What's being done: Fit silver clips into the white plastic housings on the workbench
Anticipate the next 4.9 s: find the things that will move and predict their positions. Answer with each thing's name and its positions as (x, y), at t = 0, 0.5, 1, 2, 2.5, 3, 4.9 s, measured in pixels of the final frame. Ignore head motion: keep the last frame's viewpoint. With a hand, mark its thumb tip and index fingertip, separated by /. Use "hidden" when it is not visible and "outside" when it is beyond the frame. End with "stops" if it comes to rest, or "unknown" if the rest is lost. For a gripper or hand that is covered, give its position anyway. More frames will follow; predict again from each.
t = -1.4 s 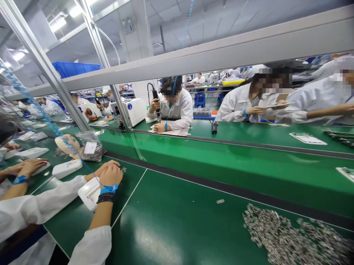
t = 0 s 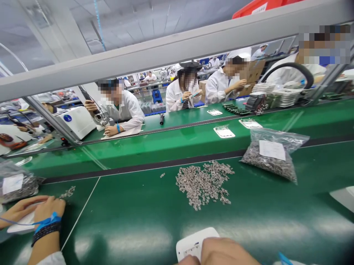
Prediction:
white plastic housing: (198, 249) (199, 252) (201, 256) (192, 241) (185, 231) (195, 236) hidden

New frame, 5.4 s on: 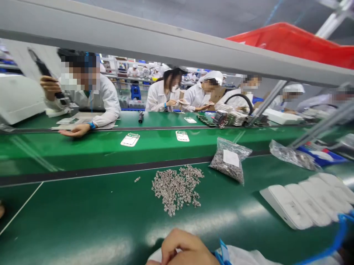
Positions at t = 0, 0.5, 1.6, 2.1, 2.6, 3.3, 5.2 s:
white plastic housing: (287, 208) (287, 208) (287, 208) (287, 208) (287, 208) (287, 208) (262, 210)
white plastic housing: (339, 194) hidden hidden hidden hidden hidden (342, 187)
white plastic housing: (346, 187) hidden hidden hidden hidden hidden outside
right hand: outside outside outside/(171, 264) outside outside outside (341, 176)/(348, 178)

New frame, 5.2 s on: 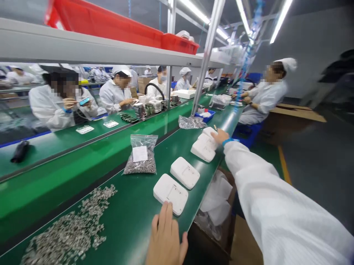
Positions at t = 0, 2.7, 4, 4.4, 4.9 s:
white plastic housing: (203, 150) hidden outside stops
white plastic housing: (208, 141) hidden (124, 262) stops
white plastic housing: (211, 133) hidden hidden hidden (153, 222)

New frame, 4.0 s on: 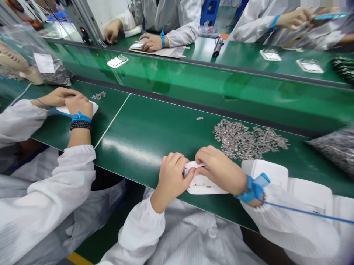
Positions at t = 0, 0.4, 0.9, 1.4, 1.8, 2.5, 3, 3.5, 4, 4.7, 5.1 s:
white plastic housing: (205, 180) (199, 178) (199, 178) (195, 179) (79, 106) stops
white plastic housing: (267, 179) (267, 179) (267, 179) (267, 179) (239, 189) (220, 185) (208, 183) stops
small silver clip: (200, 118) (200, 118) (200, 118) (200, 118) (200, 118) (201, 122) (202, 125) (201, 127) (203, 126) (200, 125) (212, 118)
left hand: (192, 168)/(189, 167) (191, 167)/(192, 165) (191, 168)/(193, 165) (184, 169)/(185, 166) (179, 165)/(174, 154) unknown
right hand: (196, 170)/(199, 167) (205, 179)/(197, 171) (205, 177)/(198, 171) (216, 184)/(207, 175) (214, 216)/(222, 197) (199, 120)/(198, 121) (207, 122)/(207, 125) (206, 125)/(207, 125) (207, 128)/(207, 125) (202, 126)/(208, 124) (217, 118)/(215, 114)

